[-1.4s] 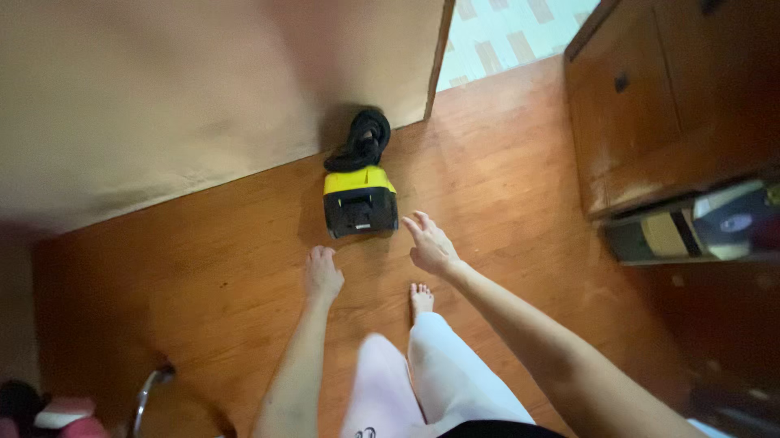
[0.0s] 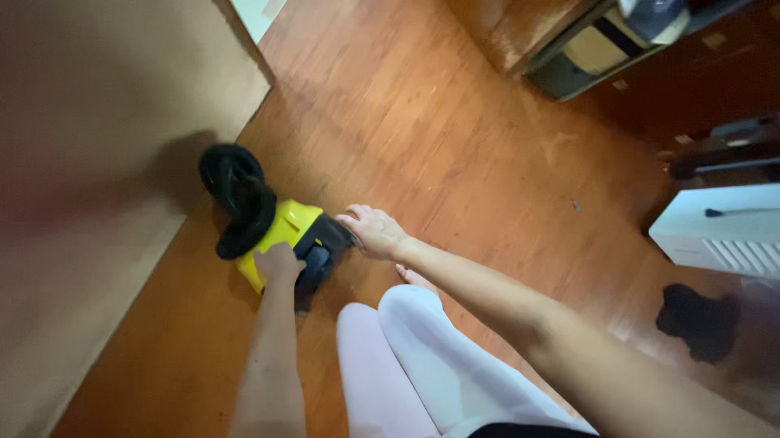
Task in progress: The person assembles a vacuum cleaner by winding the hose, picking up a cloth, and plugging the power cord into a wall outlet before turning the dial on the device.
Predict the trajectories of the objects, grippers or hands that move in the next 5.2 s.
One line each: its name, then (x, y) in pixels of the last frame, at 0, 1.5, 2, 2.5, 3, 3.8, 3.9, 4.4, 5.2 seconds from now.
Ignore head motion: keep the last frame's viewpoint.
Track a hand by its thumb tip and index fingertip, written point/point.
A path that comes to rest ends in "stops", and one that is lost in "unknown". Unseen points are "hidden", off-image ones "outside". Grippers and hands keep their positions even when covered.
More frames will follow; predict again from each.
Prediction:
yellow and black vacuum cleaner: (296, 249) (528, 381) outside outside outside outside outside outside outside
black ribbed vacuum hose: (239, 198) (621, 360) outside outside outside outside outside outside outside
left hand: (305, 266)/(288, 255) (513, 370)/(537, 351) outside outside outside outside outside outside outside
right hand: (360, 242)/(339, 219) outside outside outside outside outside outside outside outside

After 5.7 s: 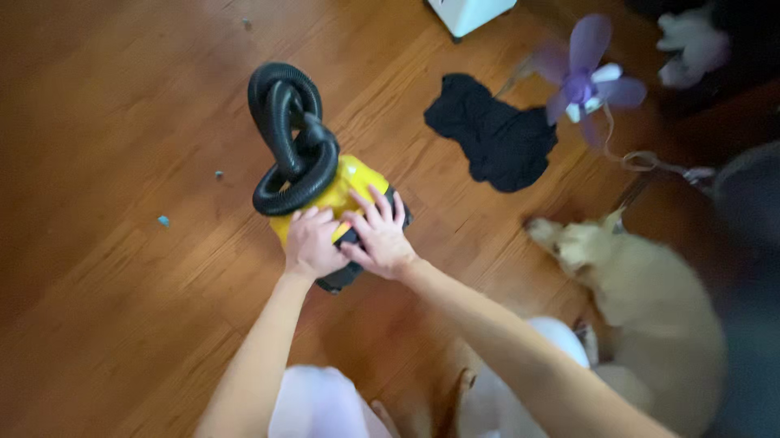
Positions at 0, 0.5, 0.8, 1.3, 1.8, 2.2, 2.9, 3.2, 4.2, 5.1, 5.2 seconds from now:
yellow and black vacuum cleaner: (341, 219) (341, 188) (338, 183) (335, 184) (358, 197) (370, 211) (328, 231) (344, 232) (307, 251) (300, 228) (300, 219)
black ribbed vacuum hose: (292, 137) (307, 121) (307, 123) (288, 156) (341, 160) (388, 169) (339, 160) (380, 161) (302, 168) (264, 158) (246, 157)
left hand: (348, 246)/(343, 232) (341, 157)/(337, 142) (341, 155)/(332, 142) (366, 171)/(347, 169) (439, 212)/(430, 206) (424, 233)/(406, 189) (372, 193)/(374, 182) (307, 199)/(287, 171) (282, 208)/(257, 202) (258, 188)/(236, 207) (259, 188)/(232, 205)
right hand: (342, 251)/(344, 216) (335, 146)/(340, 120) (336, 149)/(338, 128) (360, 178)/(353, 152) (430, 173)/(428, 172) (448, 179)/(453, 171) (370, 184)/(373, 159) (343, 202)/(358, 159) (307, 208)/(302, 172) (298, 223)/(300, 182) (291, 211)/(286, 171)

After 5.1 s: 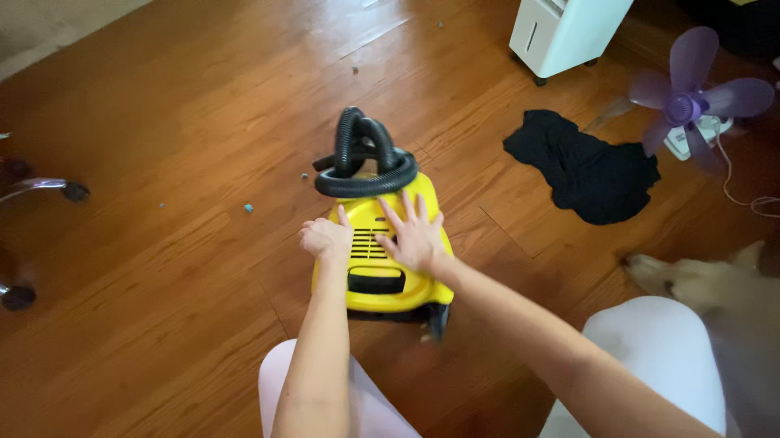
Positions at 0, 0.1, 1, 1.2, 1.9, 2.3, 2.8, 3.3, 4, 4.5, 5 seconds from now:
yellow and black vacuum cleaner: (378, 249) (379, 240) (363, 226) (353, 218) (352, 213) stops
black ribbed vacuum hose: (363, 156) (347, 154) (289, 159) stops
black power cord with plug: (435, 324) (435, 324) (439, 251) (438, 252) (436, 256) (452, 260) (434, 258) (424, 272) (451, 270) (441, 266) (431, 262)
left hand: (343, 211)/(319, 231) (344, 209)/(317, 226) (417, 248)/(362, 200) (410, 227)/(353, 190) (405, 225)/(351, 182) (400, 224)/(350, 182) (400, 221)/(348, 181) (400, 216)/(347, 178) (399, 215)/(347, 175) (394, 210)/(340, 178) (395, 218)/(342, 178)
right hand: (380, 236)/(387, 197) (375, 225)/(374, 187) (426, 229)/(433, 235) (417, 232)/(423, 223) (425, 234)/(420, 241) (432, 240)/(430, 232) (399, 220)/(408, 215) (400, 212)/(399, 211) (406, 218)/(410, 204) (404, 205)/(399, 207) (422, 255)/(437, 263)

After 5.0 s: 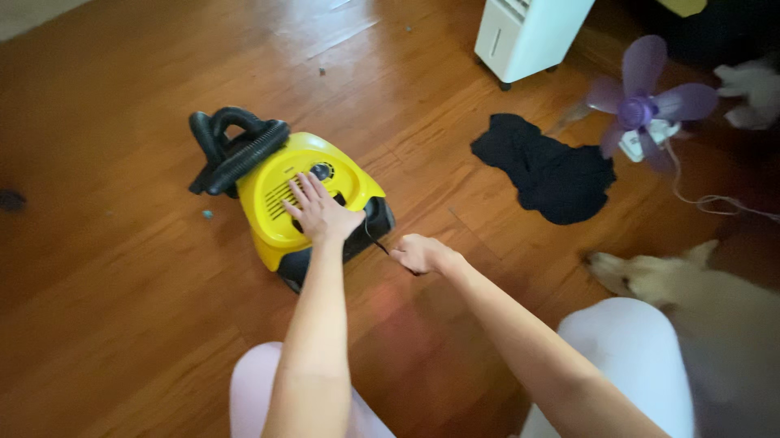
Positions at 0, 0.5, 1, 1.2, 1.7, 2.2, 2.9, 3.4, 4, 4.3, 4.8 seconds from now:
black power cord with plug: (392, 254) (381, 259) (408, 268) (430, 272) (413, 284) (403, 286) (440, 258) (452, 256) (439, 260) (433, 277) (435, 264)
right hand: (392, 250)/(407, 259) (367, 214)/(368, 206) (378, 214)/(381, 222) (393, 260)/(397, 263) (367, 214)/(375, 201) (371, 203)/(369, 208) (420, 259)/(418, 241) (370, 211)/(366, 215) (376, 227)/(383, 233) (411, 265)/(422, 267) (350, 220)/(353, 213)

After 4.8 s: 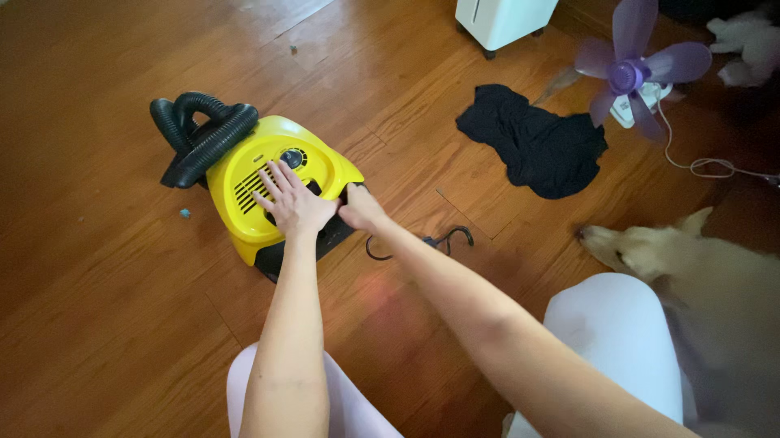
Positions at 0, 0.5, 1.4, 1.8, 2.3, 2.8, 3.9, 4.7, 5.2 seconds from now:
yellow and black vacuum cleaner: (283, 195) (285, 193) (295, 234) (297, 226) stops
black ribbed vacuum hose: (201, 136) (201, 136) (201, 136) (201, 136) (191, 170) (195, 168) (234, 132) (205, 124) (223, 146)
black power cord with plug: (429, 243) (422, 259) (396, 280) stops
left hand: (338, 199)/(277, 160) (344, 200)/(280, 160) (346, 259)/(291, 207) (266, 221)/(263, 220) (207, 187)/(194, 184) (239, 175)/(223, 175) (245, 174)/(233, 185) (237, 115)/(257, 134) (260, 139)/(254, 140)
right hand: (337, 204)/(340, 196) (347, 193)/(352, 195) (312, 216)/(298, 194) (280, 203)/(260, 185) (232, 155)/(222, 131) (226, 150)/(242, 127) (261, 155)/(282, 125) (244, 176)/(256, 134) (272, 152)/(252, 164)

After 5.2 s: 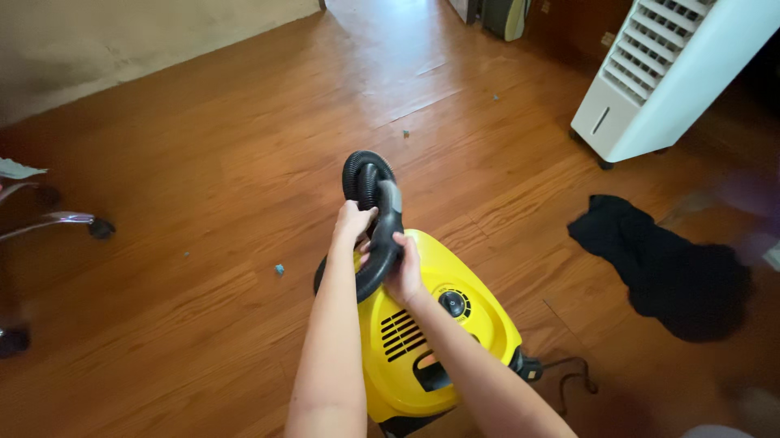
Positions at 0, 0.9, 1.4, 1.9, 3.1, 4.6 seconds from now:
black ribbed vacuum hose: (366, 219) (347, 211) (370, 203) (374, 199) (376, 139) (384, 203)
left hand: (374, 210)/(365, 209) (315, 220)/(291, 195) (347, 208)/(328, 209) (349, 215)/(349, 237) (379, 185)/(377, 161) (375, 177)/(360, 174)
right hand: (401, 232)/(374, 238) (377, 217)/(390, 193) (374, 235)/(382, 217) (384, 228)/(401, 194) (420, 208)/(435, 193) (435, 179)/(408, 191)

